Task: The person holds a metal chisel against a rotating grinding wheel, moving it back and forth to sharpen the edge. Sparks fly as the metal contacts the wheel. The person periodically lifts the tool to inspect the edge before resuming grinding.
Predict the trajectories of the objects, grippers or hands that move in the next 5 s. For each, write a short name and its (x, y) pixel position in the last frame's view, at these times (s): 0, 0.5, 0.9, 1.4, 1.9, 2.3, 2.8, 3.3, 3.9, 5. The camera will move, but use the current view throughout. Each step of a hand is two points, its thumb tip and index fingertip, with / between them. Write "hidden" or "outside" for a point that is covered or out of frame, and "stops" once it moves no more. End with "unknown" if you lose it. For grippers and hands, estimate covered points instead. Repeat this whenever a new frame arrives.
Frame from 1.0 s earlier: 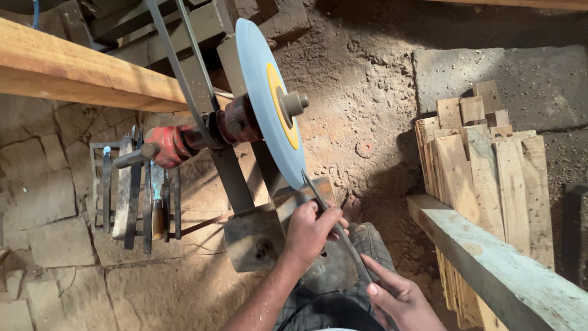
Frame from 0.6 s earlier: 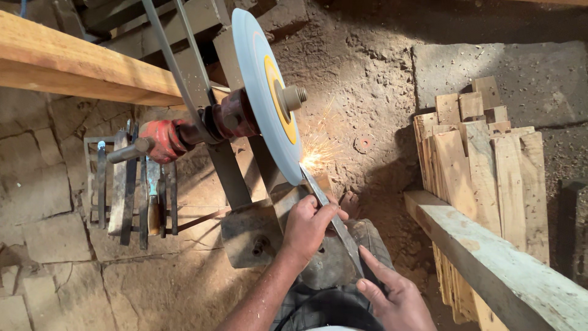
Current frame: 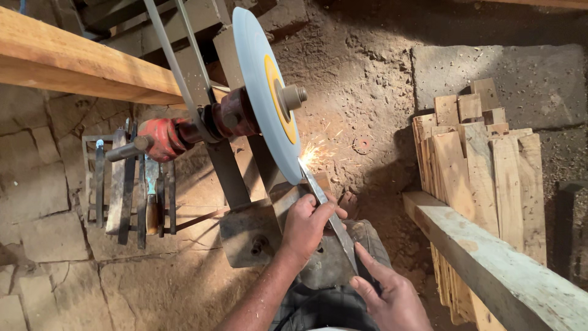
long flat metal chisel: (336, 223) (345, 228) (349, 235) (349, 232) (345, 224) (345, 228) (343, 222) (350, 229) (354, 232) (345, 222)
left hand: (331, 202)/(335, 203) (339, 208)/(339, 210) (350, 213)/(334, 222) (341, 202)/(336, 214) (333, 196)/(335, 206) (334, 198)/(335, 207) (335, 197)/(338, 208) (344, 200)/(339, 211) (354, 212)/(335, 228) (329, 194)/(334, 206)
right hand: (351, 282)/(356, 248) (372, 286)/(370, 258) (385, 278)/(366, 278) (381, 274)/(368, 260) (375, 279)/(373, 249) (372, 277)/(366, 256) (371, 281)/(368, 247) (384, 274)/(372, 262) (390, 276)/(367, 271) (374, 276)/(374, 247)

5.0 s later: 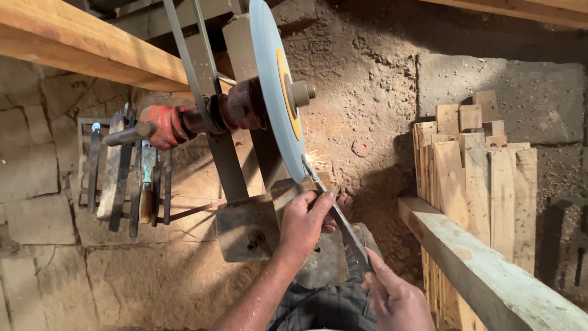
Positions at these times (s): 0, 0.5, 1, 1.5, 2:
long flat metal chisel: (343, 222) (342, 224) (346, 224) (351, 235) (349, 234)
left hand: (329, 194)/(333, 206) (330, 193)/(333, 205) (334, 198)/(338, 209) (352, 217)/(339, 227) (347, 214)/(337, 225)
right hand: (368, 279)/(369, 250) (366, 277)/(364, 256) (376, 282)/(377, 253) (385, 282)/(365, 278) (383, 277)/(365, 274)

